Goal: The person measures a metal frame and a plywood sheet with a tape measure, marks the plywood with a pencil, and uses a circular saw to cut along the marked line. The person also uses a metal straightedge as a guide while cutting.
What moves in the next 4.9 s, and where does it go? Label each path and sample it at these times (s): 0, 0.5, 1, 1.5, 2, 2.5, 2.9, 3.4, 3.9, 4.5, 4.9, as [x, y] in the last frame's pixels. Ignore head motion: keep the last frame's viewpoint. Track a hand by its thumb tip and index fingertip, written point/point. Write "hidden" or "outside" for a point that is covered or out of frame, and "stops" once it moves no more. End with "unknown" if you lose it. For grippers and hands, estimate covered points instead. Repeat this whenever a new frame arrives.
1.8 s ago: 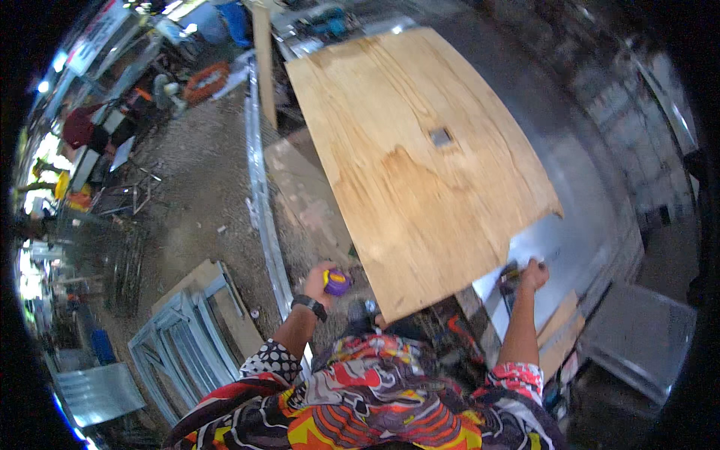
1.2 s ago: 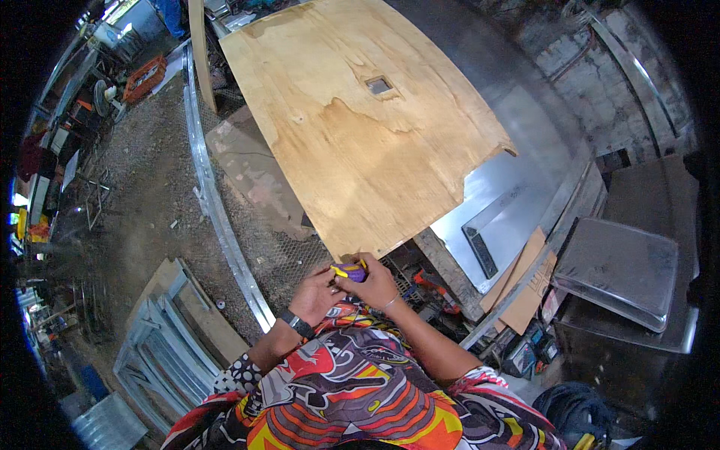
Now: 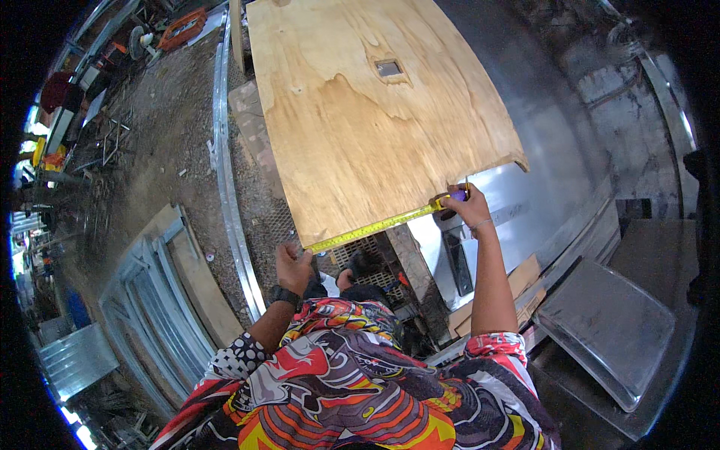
purple and yellow tape measure: [453, 198] [458, 191] [460, 192] [468, 194] [467, 201] [472, 206] [471, 213] [475, 209] [468, 214] stops
yellow pencil: [467, 187] [470, 180] [472, 180] [482, 184] [483, 194] [487, 200] [491, 205] [450, 197] [430, 187] [418, 189] [415, 192]
left hand: [310, 254]/[301, 246] [375, 266]/[379, 225] [379, 261]/[377, 220] [384, 256]/[382, 220] [387, 260]/[387, 220] [379, 264]/[388, 227] [392, 259]/[390, 220] stops
right hand: [444, 202]/[455, 191] [448, 194]/[457, 185] [450, 193]/[459, 186] [456, 194]/[467, 186] [457, 199]/[481, 184] [460, 214]/[485, 193] [482, 206]/[495, 190] [441, 189]/[434, 186] [402, 204]/[402, 208] stops

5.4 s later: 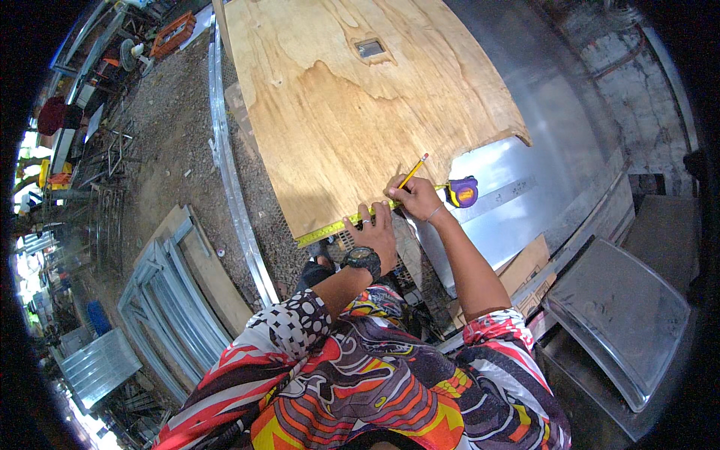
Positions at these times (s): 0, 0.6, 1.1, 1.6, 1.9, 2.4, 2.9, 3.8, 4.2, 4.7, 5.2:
purple and yellow tape measure: [461, 192] [467, 190] [464, 184] [422, 165] [351, 149] [254, 139] [210, 47] outside outside outside outside
yellow pencil: [412, 173] [451, 186] [449, 191] [409, 176] [336, 164] [269, 153] [241, 58] outside outside outside outside
left hand: [388, 241]/[382, 204] [390, 242]/[384, 204] [381, 218]/[382, 205] [314, 216]/[313, 213] [257, 192]/[257, 189] [179, 138]/[181, 133] [132, 61]/[133, 55] [179, 73]/[181, 74] [181, 69]/[183, 71] [178, 70]/[180, 73] [175, 78]/[178, 80]
right hand: [391, 191]/[393, 194] [437, 171]/[438, 167] [454, 192]/[471, 173] [415, 176]/[430, 150] [343, 161]/[355, 134] [265, 152]/[274, 138] [227, 59]/[237, 62] outside outside outside outside

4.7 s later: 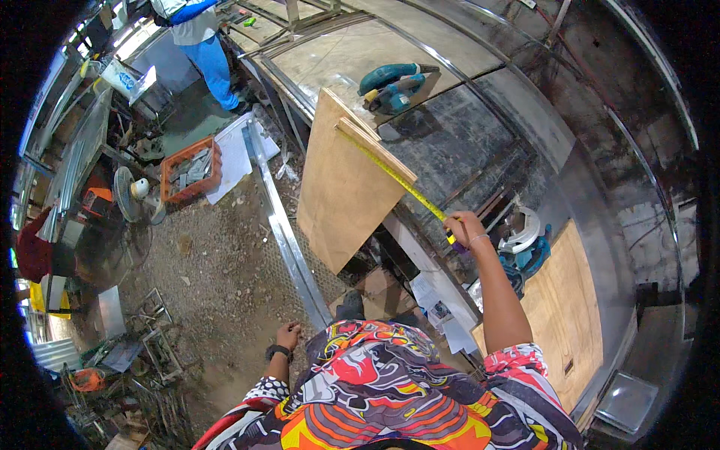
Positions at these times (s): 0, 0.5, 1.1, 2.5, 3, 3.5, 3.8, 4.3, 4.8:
purple and yellow tape measure: [456, 235] [460, 233] [459, 230] [457, 226] [460, 237] [458, 241] [458, 240] [458, 239] [410, 266]
yellow pencil: [458, 219] [468, 207] [467, 205] [463, 203] [470, 216] [466, 221] [466, 220] [466, 219] hidden
left hand: [299, 326]/[298, 324] [296, 335]/[295, 332] [294, 331]/[294, 329] [307, 260]/[302, 249] [333, 133]/[331, 126] [337, 128]/[334, 126] [337, 125]/[335, 124] [338, 124]/[335, 124] [310, 134]/[308, 126]
right hand: [444, 223]/[446, 228] [443, 221]/[443, 226] [442, 218]/[442, 224] [442, 214]/[442, 219] [446, 224]/[445, 230] [444, 226]/[443, 231] [444, 226]/[443, 230] [444, 225]/[443, 228] [408, 248]/[409, 247]

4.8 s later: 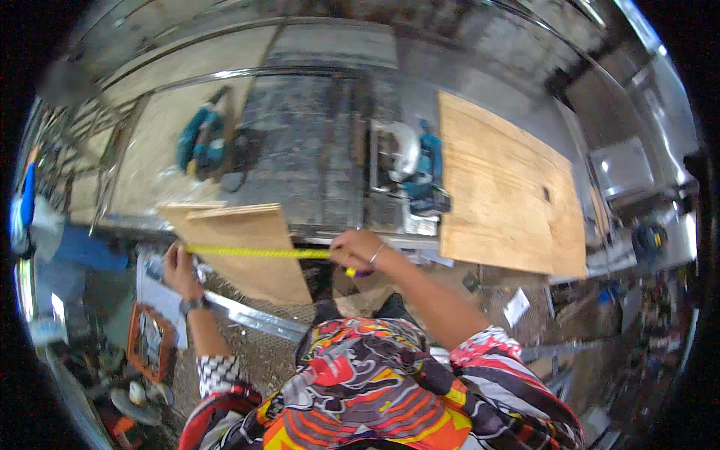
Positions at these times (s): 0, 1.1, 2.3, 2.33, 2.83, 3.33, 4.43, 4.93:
purple and yellow tape measure: [354, 268] [514, 296] [536, 204] [536, 201] [499, 169] [496, 148] [504, 141] [504, 141]
yellow pencil: hidden [507, 296] [531, 218] [531, 216] [491, 173] [488, 147] [495, 170] [486, 174]
left hand: [186, 247]/[179, 241] [412, 268]/[409, 264] [474, 273]/[472, 276] [477, 273]/[475, 277] [469, 274]/[466, 281] [505, 241]/[492, 224] [505, 225]/[487, 207] [506, 221]/[486, 205]
right hand: [338, 257]/[339, 254] [507, 294]/[506, 292] [523, 211]/[529, 192] [524, 208]/[529, 190] [491, 166]/[486, 160] [490, 150]/[486, 141] [491, 191]/[488, 190] [486, 196]/[486, 192]

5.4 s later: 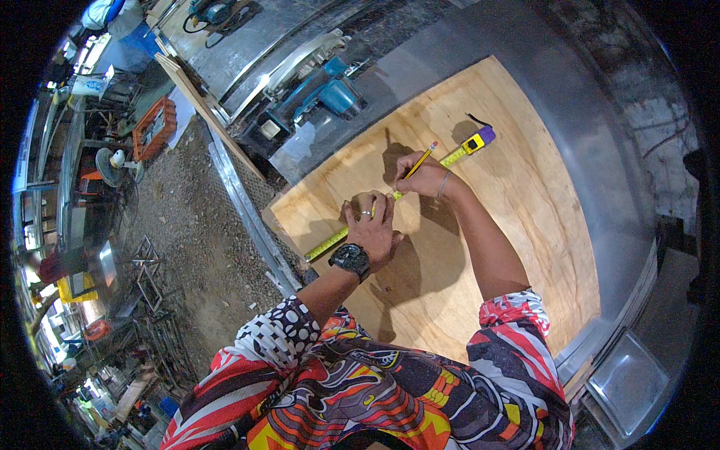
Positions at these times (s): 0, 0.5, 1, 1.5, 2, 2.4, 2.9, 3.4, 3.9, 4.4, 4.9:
purple and yellow tape measure: [478, 139] [478, 139] [478, 139] [480, 146] [474, 281] [475, 365] [501, 393] [551, 348] [576, 324] [586, 313] [586, 313]
yellow pencil: [420, 163] [421, 162] [433, 158] [470, 162] [472, 274] [493, 338] [507, 393] [556, 348] [577, 326] hidden hidden
right hand: [398, 188]/[403, 183] [396, 185]/[402, 181] [397, 162]/[403, 162] [465, 151]/[480, 136] [472, 273]/[484, 278] [482, 364]/[480, 360] [510, 394]/[502, 392] [555, 344]/[552, 347] [581, 322]/[576, 326] [578, 338]/[585, 340] [561, 360]/[567, 362]

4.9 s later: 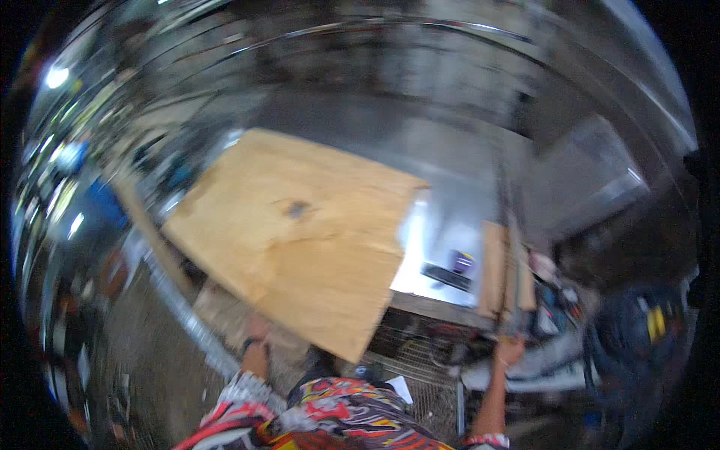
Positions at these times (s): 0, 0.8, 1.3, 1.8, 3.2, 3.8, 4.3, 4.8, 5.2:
yellow pencil: hidden [452, 445] hidden hidden hidden hidden hidden hidden [453, 319]
long metal straightedge: [513, 247] [531, 266] [410, 276] [326, 285] [330, 311] stops
large plywood sheet with square hole: [298, 231] [298, 231] [298, 231] [298, 231] [288, 219] [285, 222] [283, 232] [293, 231] [289, 230]
left hand: [258, 304]/[257, 301] [433, 234]/[449, 234] [376, 275]/[363, 249] [351, 331]/[349, 313] [205, 259]/[213, 261] [185, 288]/[189, 291] [199, 295]/[203, 300] [188, 295]/[195, 298] [153, 290]/[154, 298]
right hand: [501, 336]/[515, 334] [453, 424]/[478, 427] outside [421, 373]/[439, 360] [412, 330]/[406, 328] [409, 322]/[408, 326] [437, 339]/[429, 336] [459, 336]/[453, 336] [447, 311]/[455, 315]

